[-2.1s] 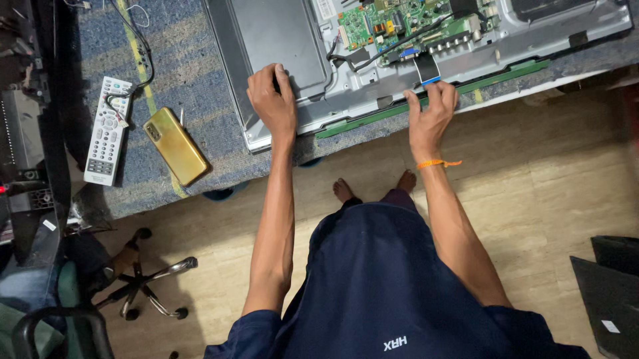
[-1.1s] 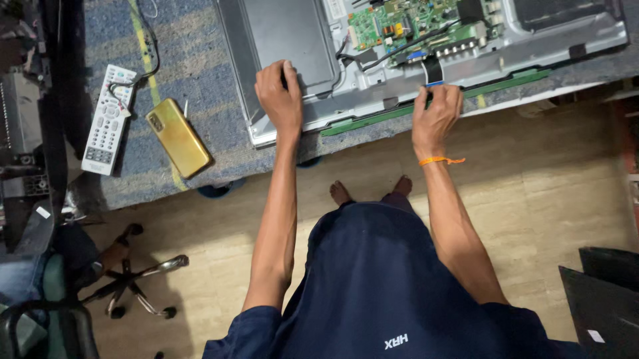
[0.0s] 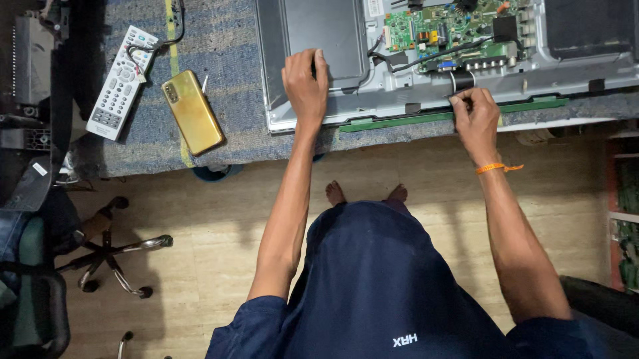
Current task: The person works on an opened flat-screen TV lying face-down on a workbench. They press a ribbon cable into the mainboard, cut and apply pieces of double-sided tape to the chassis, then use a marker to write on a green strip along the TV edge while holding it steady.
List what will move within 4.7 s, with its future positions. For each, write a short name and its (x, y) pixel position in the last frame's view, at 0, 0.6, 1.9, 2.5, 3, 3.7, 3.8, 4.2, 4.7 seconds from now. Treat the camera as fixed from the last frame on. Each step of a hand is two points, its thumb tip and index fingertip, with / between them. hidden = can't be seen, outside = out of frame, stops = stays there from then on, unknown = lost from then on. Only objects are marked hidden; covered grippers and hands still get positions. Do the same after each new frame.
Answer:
right hand: (454, 100)/(459, 101) (444, 101)/(450, 102) (445, 91)/(445, 98) (443, 91)/(455, 99) (443, 97)/(450, 103) (448, 95)/(455, 100) (448, 101)/(451, 104) (470, 66)/(458, 56) (442, 48)/(459, 42)

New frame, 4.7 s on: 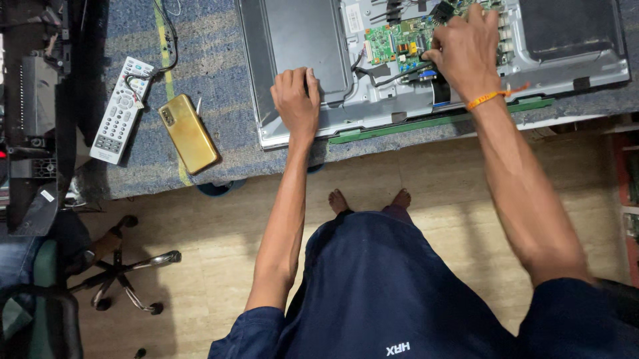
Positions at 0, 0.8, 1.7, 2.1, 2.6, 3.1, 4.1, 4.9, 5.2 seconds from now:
left hand: (311, 71)/(308, 73) (310, 71)/(307, 73) (308, 74)/(306, 74) (309, 75)/(306, 75) (311, 76)/(308, 76) (312, 75)/(308, 76) (314, 74)/(310, 75) (376, 155)/(376, 153) (427, 193)/(425, 189)
right hand: (425, 57)/(441, 50) (437, 47)/(438, 46) (420, 110)/(439, 105) (429, 105)/(440, 104) (431, 105)/(438, 106) (435, 97)/(441, 105) (322, 189)/(313, 178) (494, 102)/(508, 103) (507, 68)/(507, 72)

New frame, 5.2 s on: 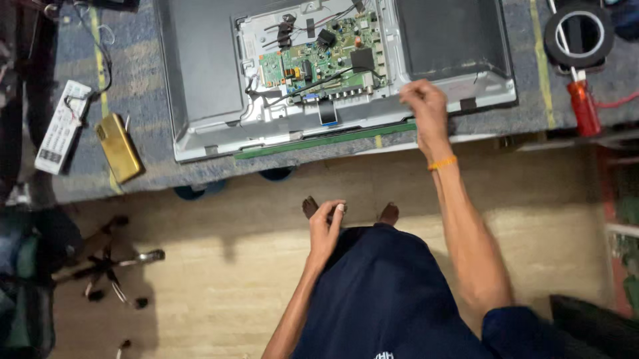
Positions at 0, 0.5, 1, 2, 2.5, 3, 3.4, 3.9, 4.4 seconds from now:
wooden drawer with grey front: (569, 141) (569, 141) (569, 141) (592, 143) (606, 170) outside (621, 159) stops
yellow double-sided tape roll: hidden hidden hidden hidden (597, 169) outside (540, 220) (396, 237) (379, 229)
left hand: (339, 206)/(341, 201) (391, 209)/(385, 207) (388, 193)/(387, 196) (566, 195)/(563, 168) (559, 236)/(553, 210) (588, 207)/(563, 184) (562, 229)/(526, 219) (439, 238)/(412, 239) (397, 227)/(384, 217)
right hand: (401, 88)/(402, 92) (449, 192)/(451, 195) (551, 175)/(555, 184) (638, 136)/(629, 143) (595, 166)/(602, 152) outside (559, 201)/(545, 195) (421, 222)/(411, 212) (407, 223)/(399, 215)

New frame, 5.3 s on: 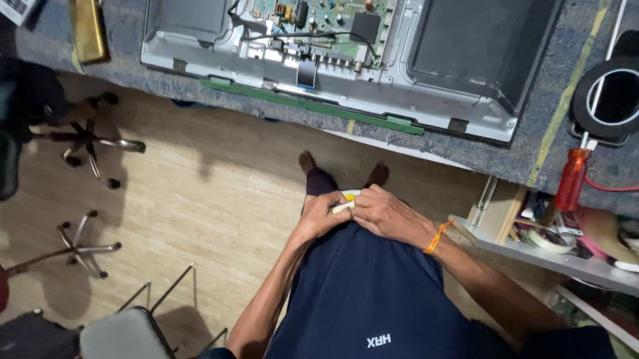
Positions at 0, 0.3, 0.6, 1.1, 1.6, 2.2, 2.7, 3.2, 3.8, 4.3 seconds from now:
yellow double-sided tape roll: (345, 201) (330, 196) (343, 192) (351, 193) (354, 194) (355, 192) (355, 194) (364, 180) (334, 184) (299, 192)
small yellow tape piece: hidden (352, 196) (411, 136) (410, 108) stops
left hand: (349, 212)/(343, 208) (330, 193)/(330, 199) (344, 190)/(340, 197) (355, 191)/(350, 199) (357, 192)/(353, 199) (357, 189)/(354, 197) (356, 192)/(354, 199) (366, 192)/(365, 177) (352, 202)/(337, 173) (315, 197)/(313, 183)
right hand: (353, 220)/(358, 217) (358, 192)/(356, 187) (421, 144)/(412, 128) (422, 107)/(418, 98) (418, 104)/(423, 84) (422, 109)/(430, 96) (418, 112)/(452, 76) (438, 97)/(445, 82) (350, 188)/(350, 169) (317, 198)/(320, 187)

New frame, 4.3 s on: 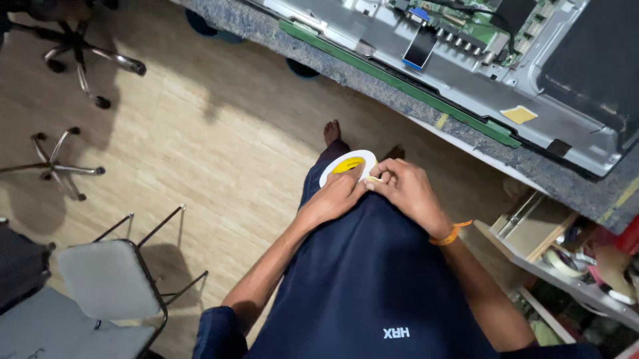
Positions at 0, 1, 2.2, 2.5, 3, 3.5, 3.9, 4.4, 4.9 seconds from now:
yellow double-sided tape roll: (348, 172) (312, 152) (349, 101) (353, 102) (336, 85) outside outside stops
small yellow tape piece: hidden (347, 139) (414, 64) (422, 62) (423, 69) (415, 87) (313, 15) stops
left hand: (367, 182)/(364, 165) (326, 137)/(318, 144) (361, 42)/(417, 32) (365, 45)/(420, 35) (352, 46)/(359, 42) outside (252, 8)/outside (286, 20)/(281, 10) (306, 8)/outside
right hand: (371, 184)/(376, 173) (351, 142)/(352, 136) (421, 67)/(425, 60) (435, 67)/(438, 59) (436, 67)/(439, 62) (428, 86)/(431, 82) (325, 26)/(330, 14) (329, 13)/(331, 7) (321, 13)/outside

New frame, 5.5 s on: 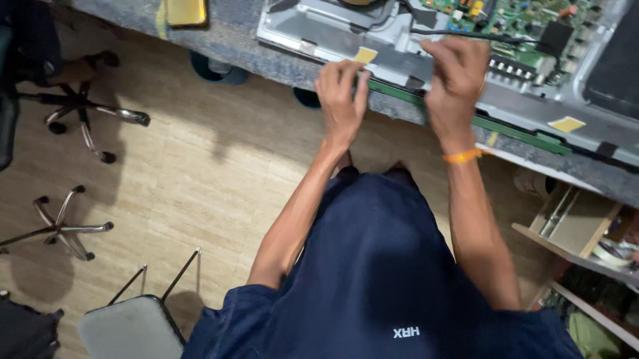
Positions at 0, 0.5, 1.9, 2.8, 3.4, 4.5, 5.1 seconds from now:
left hand: (368, 76)/(363, 64) (430, 94)/(456, 71) (445, 87)/(440, 81) (365, 134)/(358, 132) (411, 124)/(405, 122) (310, 94)/(312, 94) (444, 88)/(442, 75)
right hand: (441, 67)/(426, 50) (479, 107)/(471, 86) (468, 82)/(471, 72) (453, 93)/(464, 86) (447, 87)/(451, 85) (474, 88)/(478, 85) (467, 87)/(470, 75)

